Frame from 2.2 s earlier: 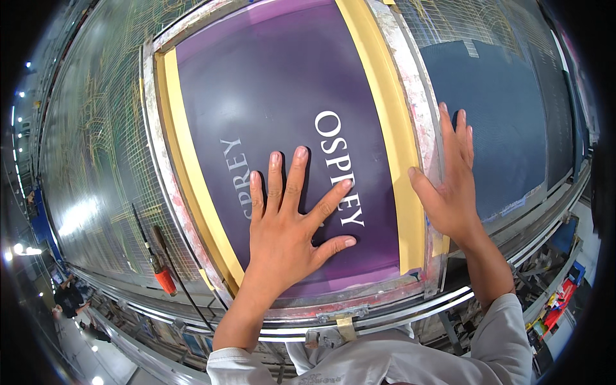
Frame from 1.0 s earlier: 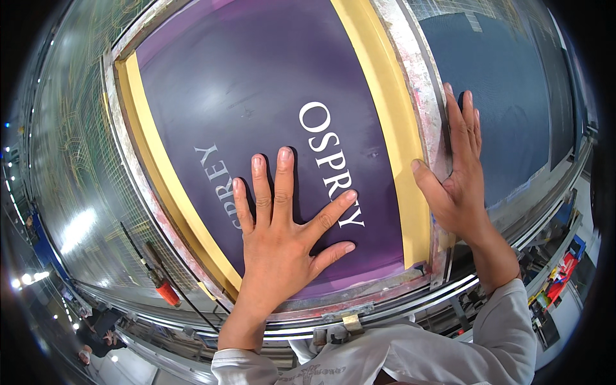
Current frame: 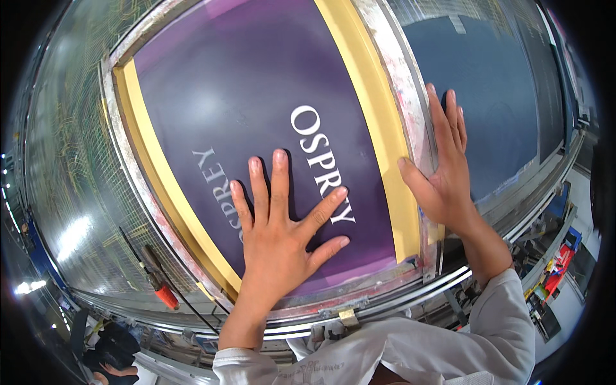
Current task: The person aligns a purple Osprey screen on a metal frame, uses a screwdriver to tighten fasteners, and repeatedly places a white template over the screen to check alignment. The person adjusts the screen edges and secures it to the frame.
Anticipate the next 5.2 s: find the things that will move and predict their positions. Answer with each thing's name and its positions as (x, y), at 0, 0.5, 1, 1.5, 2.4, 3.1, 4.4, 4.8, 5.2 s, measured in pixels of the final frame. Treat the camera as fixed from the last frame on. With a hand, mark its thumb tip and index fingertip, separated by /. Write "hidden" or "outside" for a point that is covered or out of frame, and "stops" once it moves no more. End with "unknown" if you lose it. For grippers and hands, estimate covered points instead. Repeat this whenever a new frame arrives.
long dark metal socket wrench: (173, 292) (173, 292) (173, 292) (173, 292) (173, 292) (173, 292) (173, 292) (172, 343) outside
left hand: (341, 239)/(341, 191) (351, 265)/(361, 226) unknown

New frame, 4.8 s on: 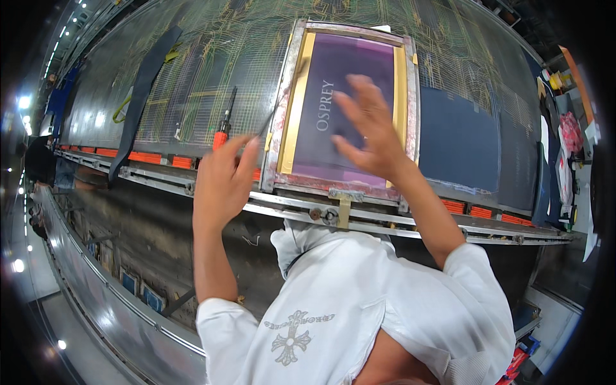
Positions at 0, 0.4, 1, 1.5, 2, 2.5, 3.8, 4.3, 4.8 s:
long dark metal socket wrench: (276, 106) (407, 140) (407, 196) (428, 201) (400, 189) (356, 143) (368, 193) (365, 152) (340, 182)
left hand: (255, 144)/(250, 153) (384, 177)/(391, 132) (393, 199)/(379, 186) (429, 226)/(387, 202) (432, 203)/(415, 172) (338, 167)/(337, 155) (369, 189)/(338, 177) (354, 169)/(336, 162) (346, 184)/(312, 170)
right hand: (342, 134)/(339, 96) (355, 176)/(348, 180) (386, 201)/(357, 173) (476, 190)/(456, 215) (371, 215)/(390, 189) (333, 190)/(330, 185) (379, 261)/(382, 242) (339, 187)/(336, 180) (362, 151)/(328, 147)

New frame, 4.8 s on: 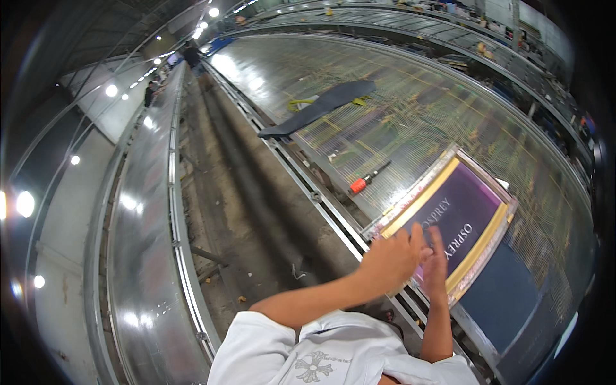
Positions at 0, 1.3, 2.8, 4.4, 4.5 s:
long dark metal socket wrench: (421, 252) (363, 209) (339, 195) stops
left hand: (422, 257)/(412, 235) (346, 225)/(343, 225) (322, 210)/(319, 210) (320, 208)/(318, 202) (320, 208)/(318, 204)
right hand: (442, 246)/(426, 234) (469, 260)/(489, 257) (434, 263)/(450, 246) (442, 248)/(457, 234) (444, 251)/(461, 236)

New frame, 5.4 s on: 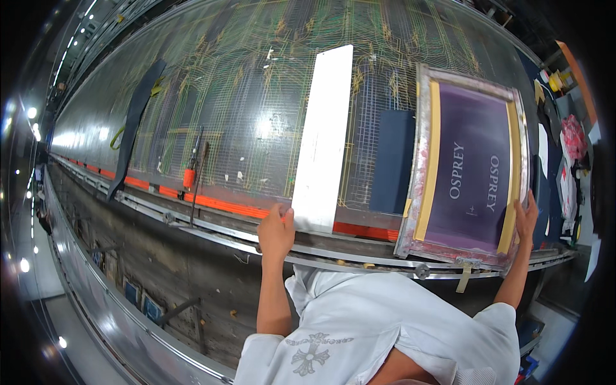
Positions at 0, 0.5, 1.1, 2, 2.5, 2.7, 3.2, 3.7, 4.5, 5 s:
long white template strip: (324, 140) (325, 140) (333, 154) (341, 142) (336, 145) (344, 147) (345, 135) (332, 131) (333, 122) (332, 122)
left hand: (289, 210)/(280, 207) (307, 204)/(307, 209) (305, 199)/(315, 202) (295, 245)/(304, 231) (269, 209)/(268, 207) (293, 231)/(284, 229) (307, 217)/(304, 221) (301, 218)/(298, 222) stops
right hand: (517, 199)/(528, 187) (492, 194)/(499, 181) (355, 109)/(339, 124) (357, 137)/(355, 140) (367, 102)/(362, 101) (367, 120)/(367, 117) (358, 95)/(363, 102) (354, 86)/(361, 94) (353, 74)/(361, 80) (352, 72)/(361, 79)

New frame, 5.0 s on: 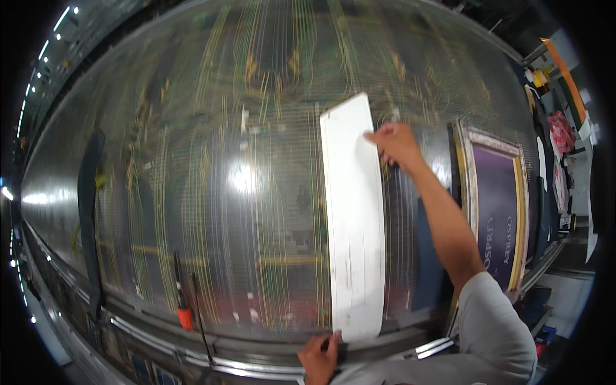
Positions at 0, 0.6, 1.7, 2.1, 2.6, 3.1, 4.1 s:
long white template strip: (354, 217) (357, 237) (355, 242) (355, 244) (355, 238) stops
right hand: (368, 135)/(377, 142) (368, 130)/(380, 134) (369, 129)/(378, 132) (371, 126)/(378, 131) (367, 132)/(376, 135) (368, 132)/(376, 137) (322, 153)/(326, 120)

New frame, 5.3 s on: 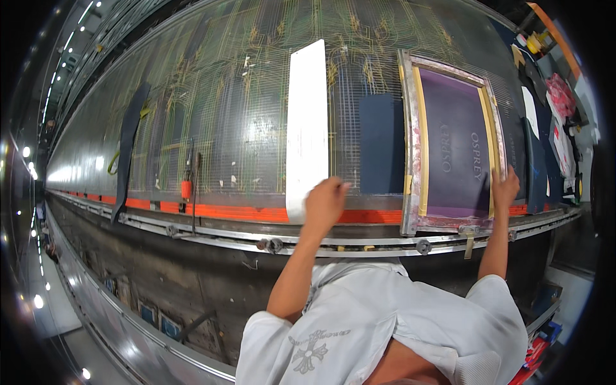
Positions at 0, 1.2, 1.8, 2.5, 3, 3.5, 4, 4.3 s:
purple Osprey printing screen in metal frame: (455, 144) (295, 139) stops
left hand: (350, 187)/(342, 189) (237, 197)/(222, 180) (286, 187)/(290, 163) (301, 197)/(316, 174) (298, 196)/(313, 179) (308, 162)/(319, 138) (307, 163)/(320, 140) unknown
right hand: (492, 169)/(505, 166) (358, 176)/(378, 157) (356, 185)/(377, 158) (354, 158)/(365, 128) (332, 180)/(329, 171) stops

